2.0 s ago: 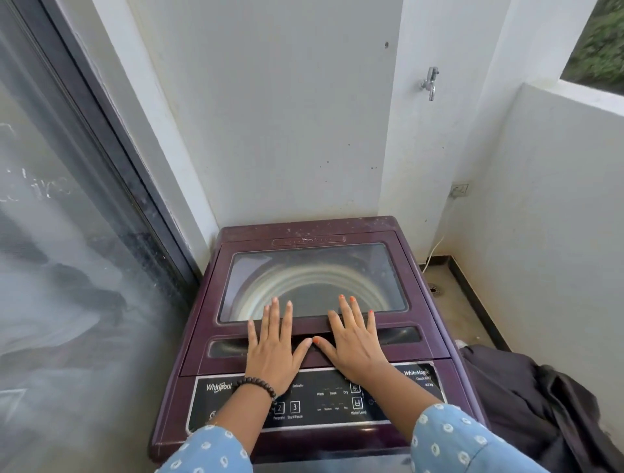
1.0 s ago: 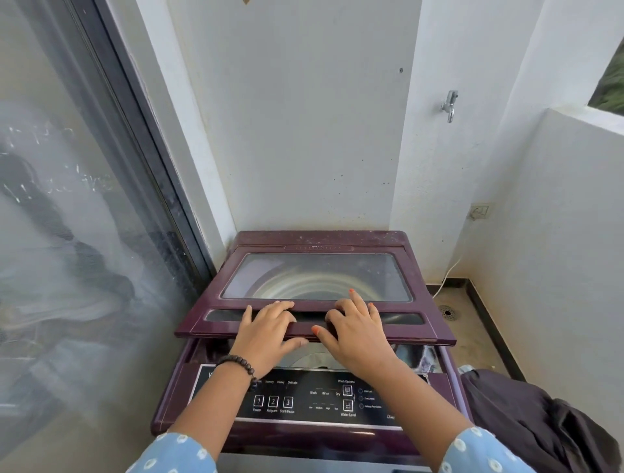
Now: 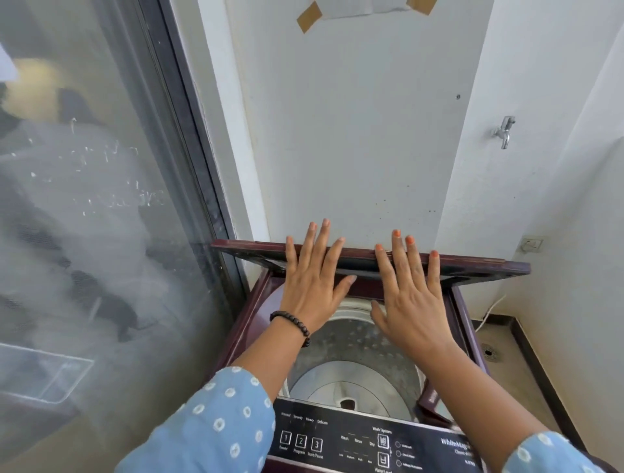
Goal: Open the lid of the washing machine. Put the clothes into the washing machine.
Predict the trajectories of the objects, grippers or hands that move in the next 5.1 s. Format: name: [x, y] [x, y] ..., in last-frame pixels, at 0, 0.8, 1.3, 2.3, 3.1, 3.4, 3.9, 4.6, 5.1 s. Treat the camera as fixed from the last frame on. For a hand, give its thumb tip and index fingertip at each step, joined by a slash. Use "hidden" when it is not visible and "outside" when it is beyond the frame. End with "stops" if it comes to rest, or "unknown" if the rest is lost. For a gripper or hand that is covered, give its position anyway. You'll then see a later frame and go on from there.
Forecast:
washing machine lid with glass window: [366, 268] [363, 228] [358, 217] stops
left hand: [351, 271]/[338, 235] [344, 206]/[344, 163] [359, 180]/[351, 139] [365, 186]/[347, 155] [367, 226]/[351, 185] [355, 332]/[346, 279] [352, 356]/[340, 317] [430, 362]/[417, 322] [545, 396]/[541, 346]
right hand: [381, 302]/[384, 244] [384, 214]/[385, 170] [382, 186]/[384, 146] [369, 175]/[389, 150] [368, 207]/[387, 179] [356, 320]/[370, 295] [360, 356]/[377, 347] [438, 355]/[459, 332] [550, 394]/[573, 378]

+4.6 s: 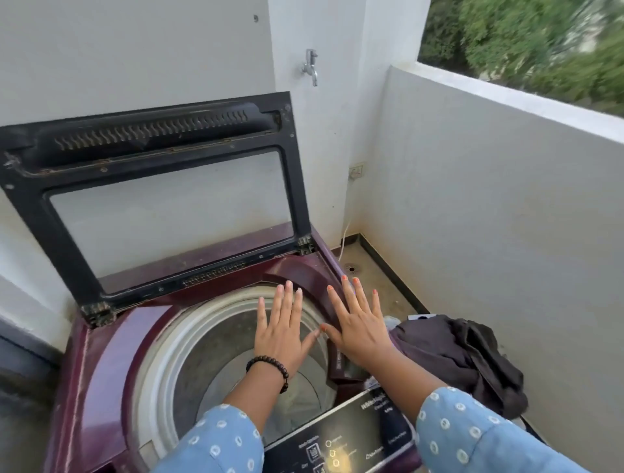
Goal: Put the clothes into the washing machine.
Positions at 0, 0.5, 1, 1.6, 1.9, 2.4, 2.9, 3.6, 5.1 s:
brown satin curtain: [458, 359] [458, 359] [458, 359] [458, 359] [458, 359] [451, 347] [462, 339] [487, 325] [534, 272]
left hand: [316, 326]/[292, 293] [403, 307]/[390, 267] [463, 341]/[449, 311] [463, 348]/[447, 324] [458, 353]/[439, 332] [465, 357]/[446, 337] [466, 360]/[447, 331] [518, 275]/[514, 279] [531, 213]/[536, 224]
right hand: [321, 320]/[330, 285] [407, 305]/[414, 279] [468, 340]/[468, 325] [451, 345]/[458, 337] [448, 341]/[453, 333] [466, 346]/[456, 329] [469, 343]/[454, 331] [513, 316]/[514, 310] [572, 223]/[571, 231]

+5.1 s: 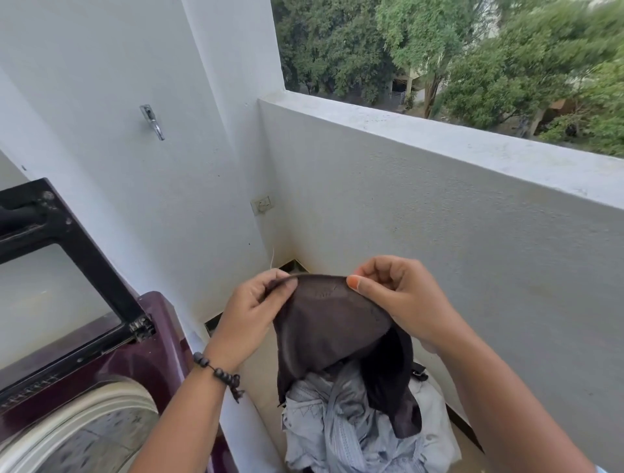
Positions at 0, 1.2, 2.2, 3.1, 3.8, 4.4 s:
brown satin curtain: [341, 332] [334, 353] [320, 340] [301, 343] [340, 326] [318, 305]
left hand: [297, 278]/[308, 288] [347, 314]/[324, 273] [254, 241]/[284, 239] [241, 225]/[250, 232] [327, 274]/[321, 265] [243, 242]/[249, 249]
right hand: [345, 279]/[349, 287] [318, 289]/[308, 299] [349, 278]/[336, 281] [335, 348]/[338, 359] [329, 265]/[315, 256] [403, 261]/[403, 261]

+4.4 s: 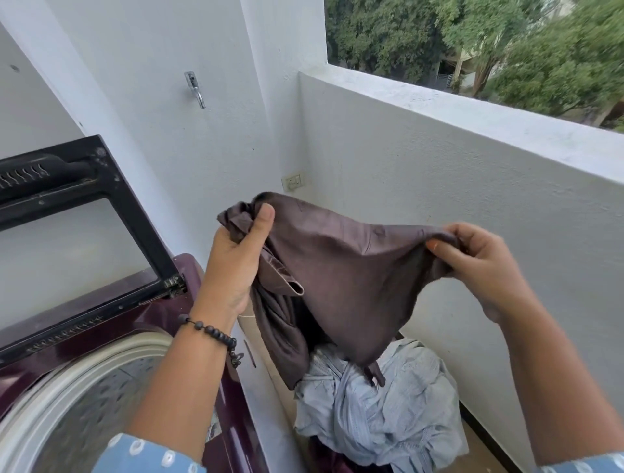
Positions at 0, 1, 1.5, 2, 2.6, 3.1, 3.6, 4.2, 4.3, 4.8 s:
brown satin curtain: [336, 278] [291, 288] [265, 379] [46, 355] outside [22, 346] [60, 400] [46, 342] [26, 325] [2, 354]
left hand: [270, 208]/[275, 216] [261, 205]/[261, 217] [270, 376]/[223, 222] outside outside outside [55, 431]/[40, 306] outside outside outside
right hand: [428, 245]/[428, 245] [288, 314]/[287, 279] [253, 333]/[257, 332] [124, 408]/[114, 343] outside [43, 376]/[37, 331] [48, 402]/[65, 338] [129, 319]/[112, 301] [87, 290]/[65, 266] [75, 337]/[62, 318]

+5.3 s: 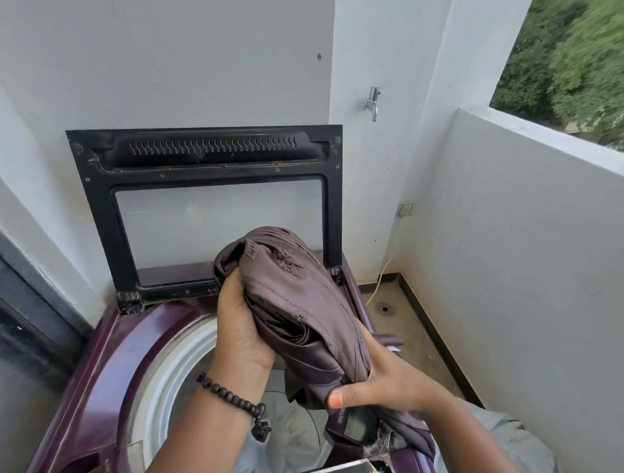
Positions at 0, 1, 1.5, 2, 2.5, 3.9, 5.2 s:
brown satin curtain: [297, 312] [327, 324] [332, 401] [289, 323] [273, 286] [290, 300] [309, 328]
left hand: [259, 250]/[290, 258] [334, 363]/[321, 346] [351, 385]/[334, 270] [273, 295]/[255, 236] [232, 258]/[223, 245] [262, 277]/[243, 242] [299, 311]/[273, 259]
right hand: [324, 397]/[324, 309] [338, 323]/[353, 267] [334, 366]/[323, 310] [373, 359]/[371, 334] [319, 351]/[327, 286] [362, 379]/[353, 286] [356, 353]/[349, 267]

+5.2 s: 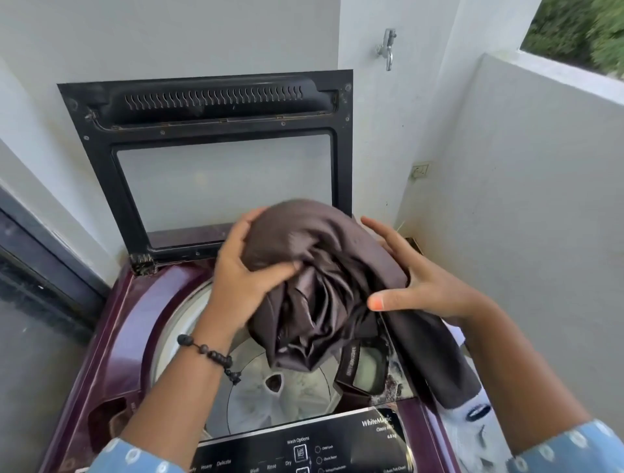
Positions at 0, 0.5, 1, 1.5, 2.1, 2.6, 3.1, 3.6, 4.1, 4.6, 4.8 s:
brown satin curtain: [317, 283] [316, 276] [335, 333] [343, 361] [292, 310] [260, 329] [264, 382] [290, 386] stops
left hand: [307, 267]/[279, 215] [283, 263]/[283, 251] [319, 351]/[303, 230] [305, 351]/[323, 279] [271, 283]/[261, 251] [231, 296]/[219, 273] [266, 362]/[252, 328] [283, 384]/[269, 343] [310, 383]/[290, 333] [415, 349]/[403, 308] [475, 352]/[476, 331]
right hand: [365, 307]/[358, 223] [340, 301]/[347, 245] [347, 323]/[319, 253] [307, 247]/[294, 246] [333, 300]/[319, 252] [297, 332]/[286, 288] [296, 373]/[293, 347] [293, 371]/[286, 344] [307, 372]/[300, 338] [415, 338]/[415, 323] [474, 357]/[473, 346]

